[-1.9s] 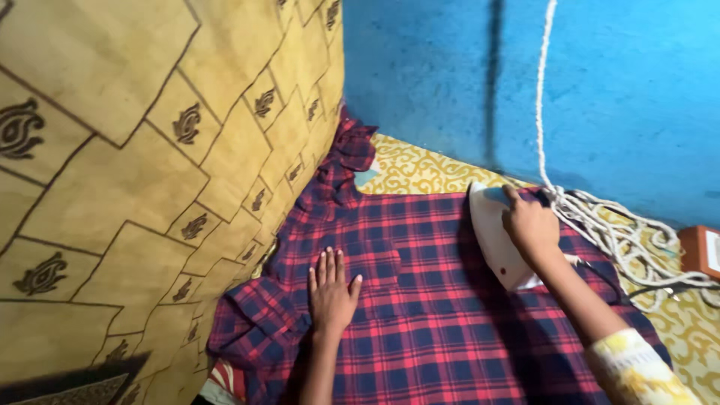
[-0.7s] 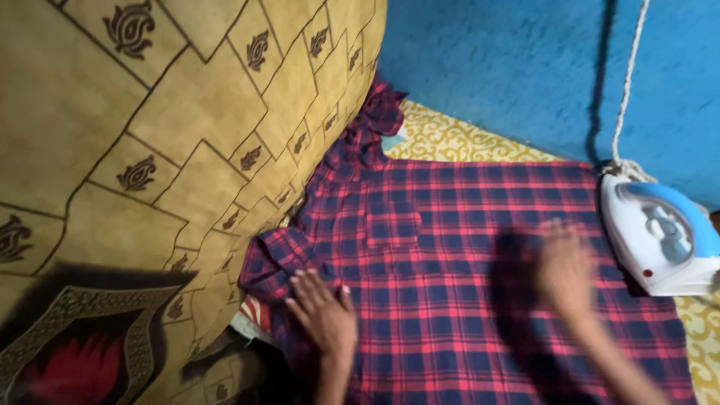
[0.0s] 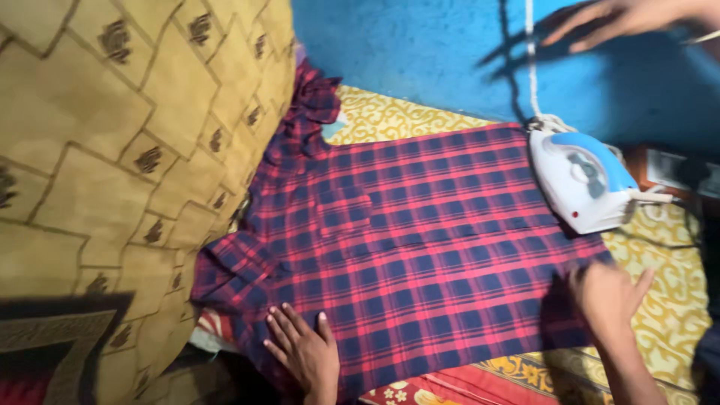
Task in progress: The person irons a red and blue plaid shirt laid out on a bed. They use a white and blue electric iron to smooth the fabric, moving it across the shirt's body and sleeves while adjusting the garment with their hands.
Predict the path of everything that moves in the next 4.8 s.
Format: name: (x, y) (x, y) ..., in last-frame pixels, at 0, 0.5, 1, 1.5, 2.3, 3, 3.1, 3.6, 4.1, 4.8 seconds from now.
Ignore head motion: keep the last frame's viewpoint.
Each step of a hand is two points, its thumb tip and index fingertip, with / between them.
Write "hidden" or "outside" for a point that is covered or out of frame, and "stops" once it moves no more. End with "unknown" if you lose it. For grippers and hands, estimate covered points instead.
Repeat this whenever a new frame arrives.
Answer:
white and blue electric iron: (582, 183) (584, 198) (608, 203) (428, 108) (387, 102) stops
red and blue plaid shirt: (405, 253) (405, 253) (405, 253) (405, 253) (405, 253) (408, 231) (411, 237) (425, 280) (419, 283) (394, 280)
left hand: (321, 313)/(282, 303) (380, 317)/(347, 292) (378, 316)/(345, 288) (408, 267)/(378, 233) (311, 204)/(294, 189) (258, 170)/(253, 165) (254, 176)/(249, 167) (259, 273)/(257, 277) (285, 347)/(276, 342) (306, 336)/(300, 321)
right hand: (573, 272)/(592, 281) (611, 179)/(600, 150) (634, 201)/(643, 162) (437, 100)/(425, 81) (440, 135)/(439, 125) (492, 140)/(491, 132) (500, 139)/(506, 133) (585, 224)/(577, 205) (594, 301)/(591, 282) (327, 151)/(332, 134)

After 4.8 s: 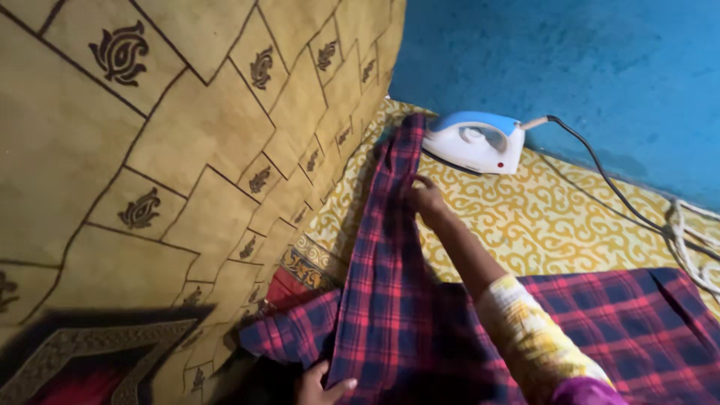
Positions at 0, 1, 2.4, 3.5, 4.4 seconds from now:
white and blue electric iron: (475, 144) (475, 144) (399, 285) (441, 213) (430, 216)
left hand: (354, 383)/(348, 363) (367, 336)/(352, 327) (389, 354)/(377, 349) (418, 300)/(404, 267) (377, 161)/(362, 158)
right hand: (403, 189)/(409, 172) (446, 123)/(461, 101) (385, 281)/(375, 250) (432, 208)/(422, 181) (419, 184)/(427, 165)

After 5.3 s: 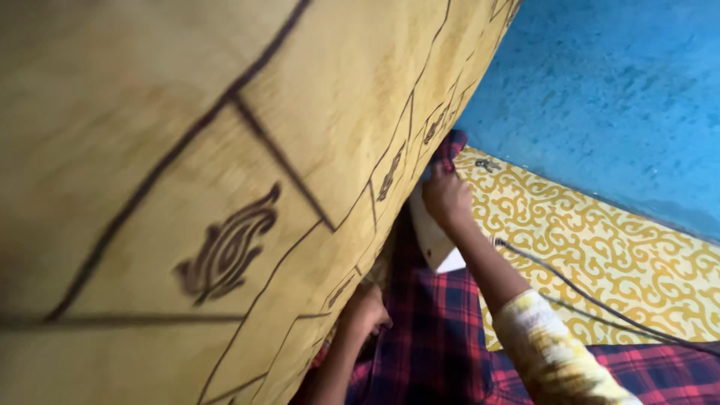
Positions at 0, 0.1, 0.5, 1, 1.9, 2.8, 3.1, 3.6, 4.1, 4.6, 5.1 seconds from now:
white and blue electric iron: (436, 225) (438, 225) (428, 301) (428, 321) (577, 243) (577, 243) (577, 243) (567, 238) (453, 226) (535, 229) (632, 259)
red and blue plaid shirt: (444, 354) (445, 358) (467, 402) outside (492, 381) (482, 338) (484, 322) (522, 371) (522, 371) (522, 371) outside
left hand: (387, 323)/(376, 299) (389, 334)/(375, 319) (380, 374)/(363, 354) outside/(335, 403) (414, 276)/(401, 284) (427, 222)/(407, 214) (411, 204)/(409, 208) (458, 253)/(434, 222) (493, 371)/(462, 313) (499, 369)/(470, 314) (413, 367)/(404, 349)
right hand: (430, 177)/(436, 168) (431, 170)/(437, 164) (413, 265)/(424, 247) (405, 307)/(394, 275) (464, 274)/(489, 270) (456, 224)/(465, 228) (466, 206)/(467, 210) (541, 200)/(570, 185) (431, 231)/(423, 202) (507, 215)/(509, 186) (475, 297)/(494, 286)

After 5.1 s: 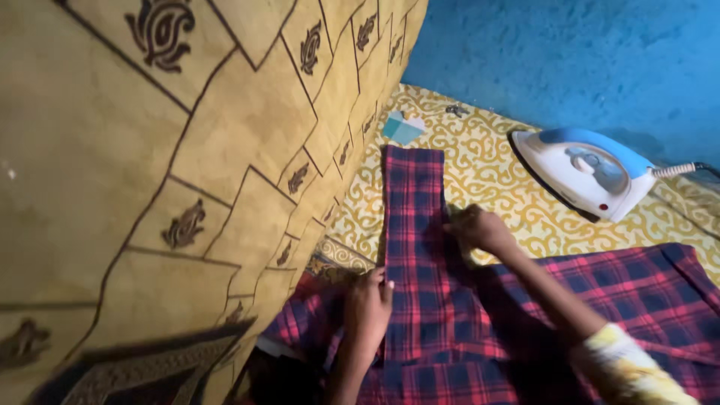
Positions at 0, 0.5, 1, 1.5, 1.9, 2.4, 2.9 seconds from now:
red and blue plaid shirt: (472, 321) outside outside (567, 394) (551, 384) outside outside
left hand: (390, 285)/(382, 271) (379, 345)/(356, 327) (370, 392)/(374, 376) (350, 400)/(332, 381) (356, 369)/(343, 364) (374, 381)/(342, 370) outside
right hand: (449, 228)/(467, 219) (467, 262)/(450, 253) outside outside (396, 357)/(384, 345) (321, 304)/(310, 294) (387, 311)/(348, 233)

